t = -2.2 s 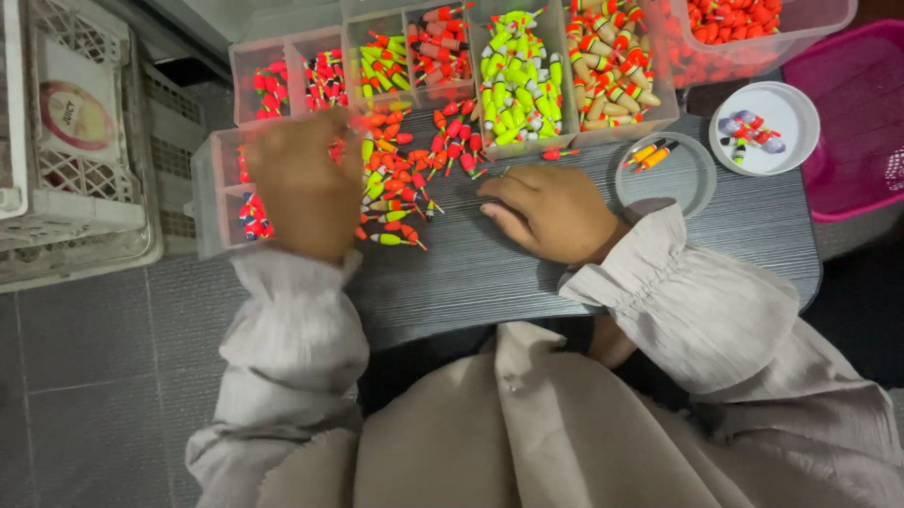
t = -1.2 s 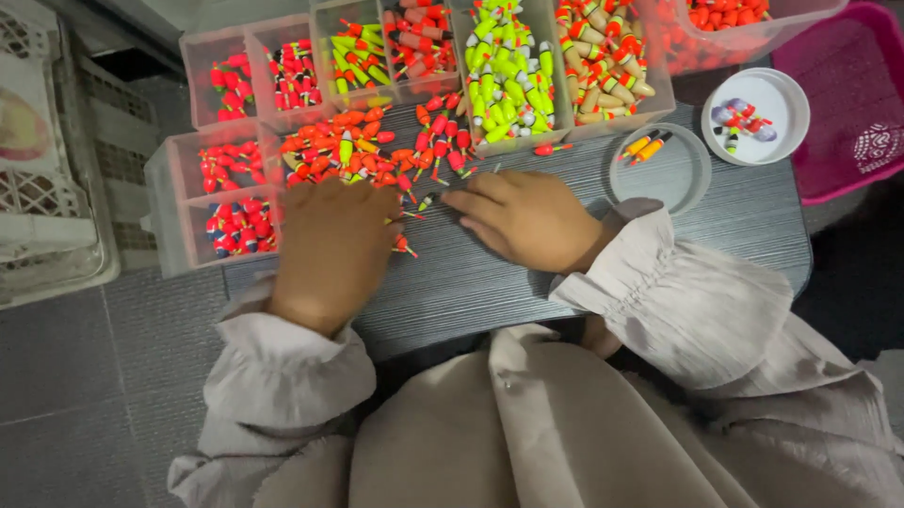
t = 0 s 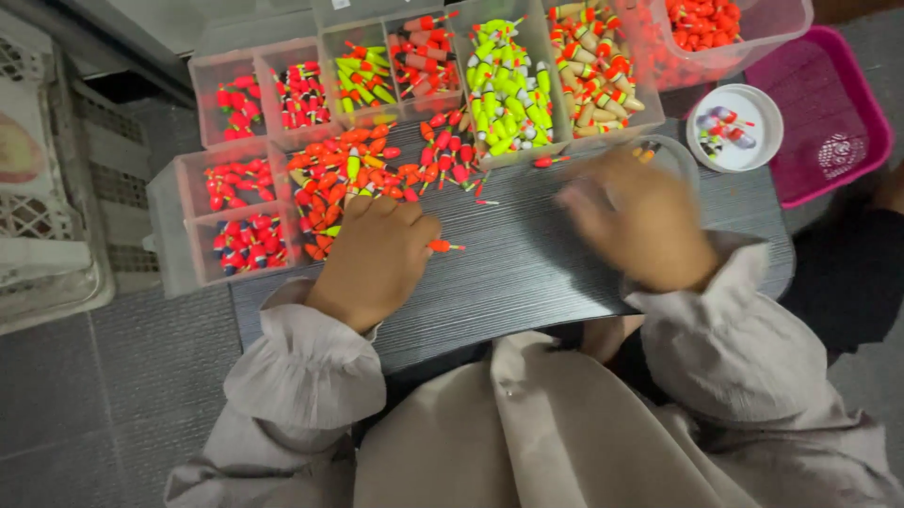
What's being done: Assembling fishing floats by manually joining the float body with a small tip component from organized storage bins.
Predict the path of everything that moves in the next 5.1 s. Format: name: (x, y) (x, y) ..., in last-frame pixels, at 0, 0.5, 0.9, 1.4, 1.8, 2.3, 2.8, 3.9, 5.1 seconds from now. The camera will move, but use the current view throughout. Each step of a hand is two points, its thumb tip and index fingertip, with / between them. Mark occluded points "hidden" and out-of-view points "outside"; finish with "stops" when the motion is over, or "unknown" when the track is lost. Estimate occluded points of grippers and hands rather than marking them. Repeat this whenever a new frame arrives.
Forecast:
orange oval float: (439, 246) (465, 226) (469, 216) (467, 213) (468, 214) (468, 215) (469, 215) (468, 211) hidden
left hand: (428, 249)/(422, 250) (458, 227)/(453, 227) (468, 221)/(466, 208) (470, 221)/(467, 202) (469, 219)/(471, 199) (472, 225)/(467, 199) (470, 223)/(470, 205) (472, 224)/(470, 196) (450, 176)/(442, 155)
right hand: (567, 198)/(571, 173) (471, 231)/(466, 223) (483, 216)/(474, 222) (483, 214)/(474, 216) (485, 214)/(471, 215) (484, 216)/(469, 214) (485, 219)/(470, 212) (486, 217)/(475, 209) (571, 111)/(571, 86)

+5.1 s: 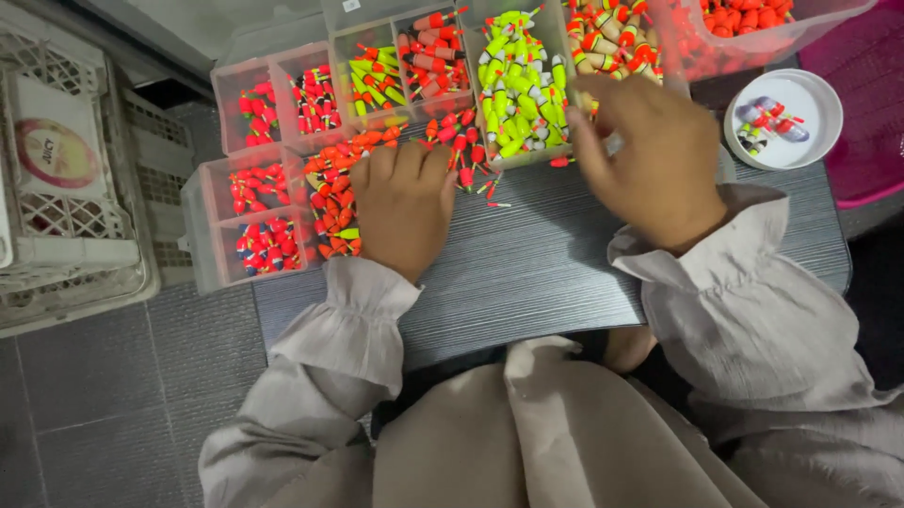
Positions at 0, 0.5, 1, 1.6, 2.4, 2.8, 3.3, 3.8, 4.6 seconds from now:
red and navy float: hidden (479, 193) (487, 211) (490, 220) (489, 217) (488, 214) (484, 234) (284, 290) hidden
neon yellow and white float: hidden hidden hidden hidden hidden hidden hidden (391, 274) (489, 232)
left hand: (455, 178)/(445, 158) (449, 187)/(451, 198) (472, 219)/(476, 212) (473, 222)/(477, 225) (470, 219)/(479, 226) (472, 215)/(475, 220) (464, 240)/(469, 244) (297, 275)/(276, 259) (482, 220)/(490, 223)
right hand: (576, 111)/(575, 83) (485, 213)/(479, 183) (482, 218)/(482, 198) (491, 229)/(489, 207) (489, 230)/(495, 205) (482, 234)/(482, 193) (488, 246)/(484, 218) (484, 241)/(478, 205) (502, 230)/(499, 220)

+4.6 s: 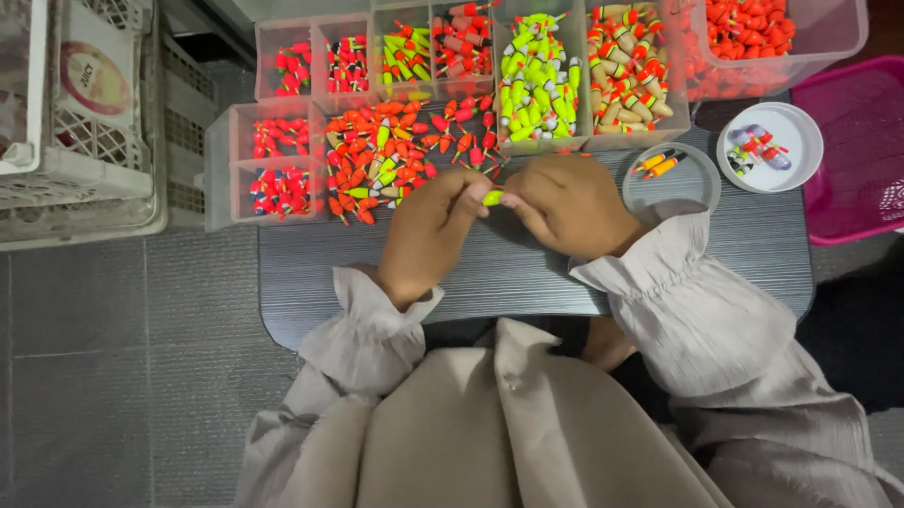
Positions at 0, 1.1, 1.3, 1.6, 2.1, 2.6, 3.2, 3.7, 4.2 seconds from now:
neon yellow and white float: (493, 199) (519, 190) (513, 183) (516, 180) (491, 211) (468, 215) hidden hidden hidden
small red float body: hidden hidden hidden hidden (455, 190) (455, 190) (455, 190) (462, 189) (415, 180)
left hand: (488, 185)/(495, 192) (506, 179)/(500, 174) (501, 174)/(490, 157) (516, 182)/(507, 166) (483, 211)/(495, 214) (470, 224)/(473, 203) (393, 185)/(414, 161) (420, 193)/(422, 172) (403, 183)/(402, 164)
right hand: (504, 200)/(503, 193) (536, 201)/(535, 194) (531, 197)/(533, 189) (539, 194)/(536, 186) (504, 212)/(502, 204) (484, 215)/(485, 210) (524, 136)/(535, 113) (461, 192)/(459, 178) (451, 192)/(445, 177)

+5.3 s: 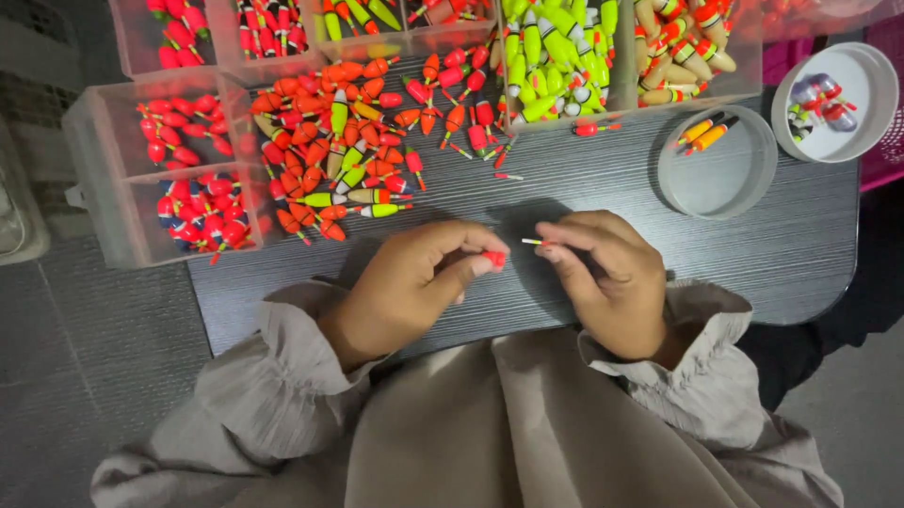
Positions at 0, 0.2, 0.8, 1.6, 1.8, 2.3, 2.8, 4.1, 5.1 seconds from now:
small red float body: (493, 260) (497, 256) (460, 209) (487, 260) (490, 263) (488, 240) hidden hidden hidden
yellow float tip: (535, 243) (520, 254) (514, 258) (504, 264) (503, 263) hidden hidden hidden hidden
neon yellow and white float: (379, 210) (379, 210) (379, 210) (379, 210) (379, 210) (379, 210) (379, 210) (379, 210) (502, 260)
left hand: (490, 263)/(505, 248) (488, 253)/(508, 246) (443, 211)/(466, 199) (483, 256)/(495, 239) (484, 256)/(496, 243) (488, 245)/(496, 227) (487, 244)/(487, 238) (205, 164)/(142, 139) (474, 287)/(468, 274)
right hand: (546, 245)/(541, 227) (535, 250)/(531, 240) (495, 174)/(497, 168) (514, 275)/(554, 253) (507, 268)/(545, 292) (504, 242)/(494, 236) (503, 248)/(492, 239) (468, 239)/(465, 220) (504, 272)/(503, 263)

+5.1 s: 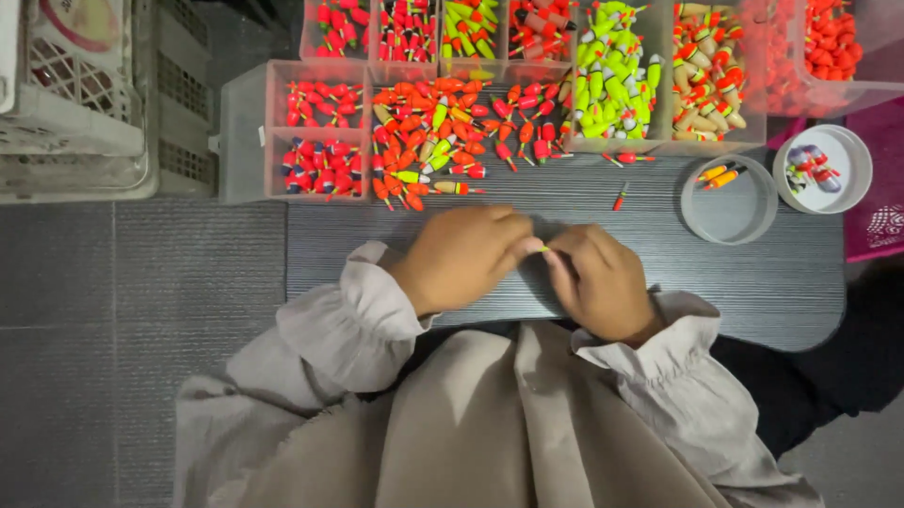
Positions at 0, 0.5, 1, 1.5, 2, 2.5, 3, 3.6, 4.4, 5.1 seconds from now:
neon yellow and white float: (544, 250) (545, 239) (541, 232) (538, 229) (536, 233) (535, 231) (537, 229) hidden hidden hidden
left hand: (532, 245)/(523, 242) (540, 233)/(531, 238) (538, 235)/(537, 222) (536, 233)/(541, 216) (531, 229)/(535, 221) (533, 234)/(541, 217) (532, 234)/(540, 212) (411, 133)/(425, 110) (506, 185)/(504, 187) (499, 176)/(497, 188)
right hand: (547, 255)/(547, 248) (557, 244)/(551, 241) (561, 237)/(553, 237) (558, 235)/(551, 231) (553, 235)/(546, 233) (551, 236)/(546, 230) (547, 239)/(546, 233) (480, 185)/(480, 163) (509, 195)/(512, 174) (517, 193)/(520, 179)

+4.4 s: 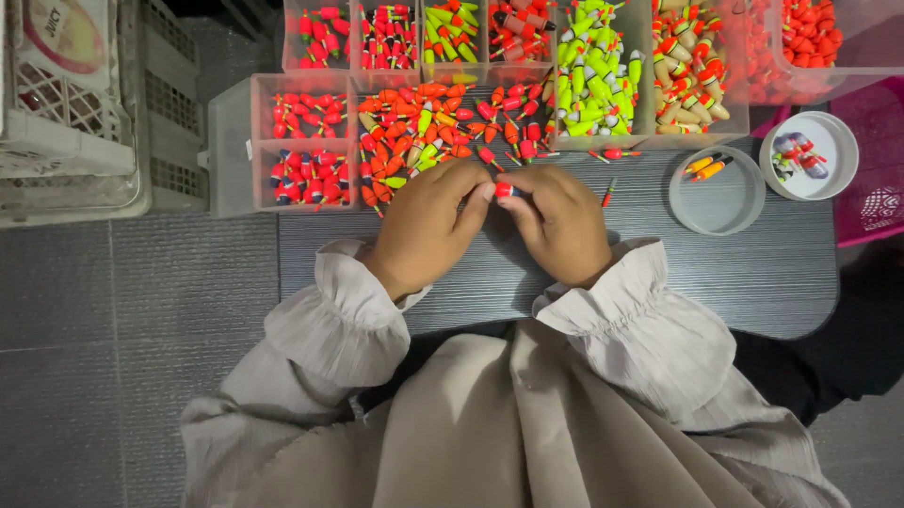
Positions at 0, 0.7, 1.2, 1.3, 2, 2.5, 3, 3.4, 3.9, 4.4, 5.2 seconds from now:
red and navy float: (504, 189) (500, 188) (499, 189) (500, 190) (500, 191) (497, 188) (481, 183) hidden hidden hidden hidden
tan float with orange top: (439, 187) (439, 187) (439, 187) (439, 187) (439, 187) (439, 187) (439, 187) (439, 187) (451, 189) (464, 192) (471, 189)
left hand: (492, 187)/(491, 189) (484, 178)/(483, 191) (481, 177)/(483, 189) (483, 180)/(483, 191) (484, 180)/(483, 191) (482, 175)/(482, 186) (466, 169)/(463, 184) (301, 151)/(292, 149) (472, 204)/(462, 211) (479, 197)/(467, 189) (471, 184)/(471, 181)
right hand: (497, 196)/(499, 175) (503, 194)/(506, 180) (497, 202)/(506, 177) (500, 198)/(503, 181) (500, 197)/(499, 182) (499, 199)/(504, 177) (490, 201)/(494, 177) (466, 192)/(468, 184) (474, 207)/(472, 199) (492, 192)/(479, 195) (494, 189)/(485, 192)

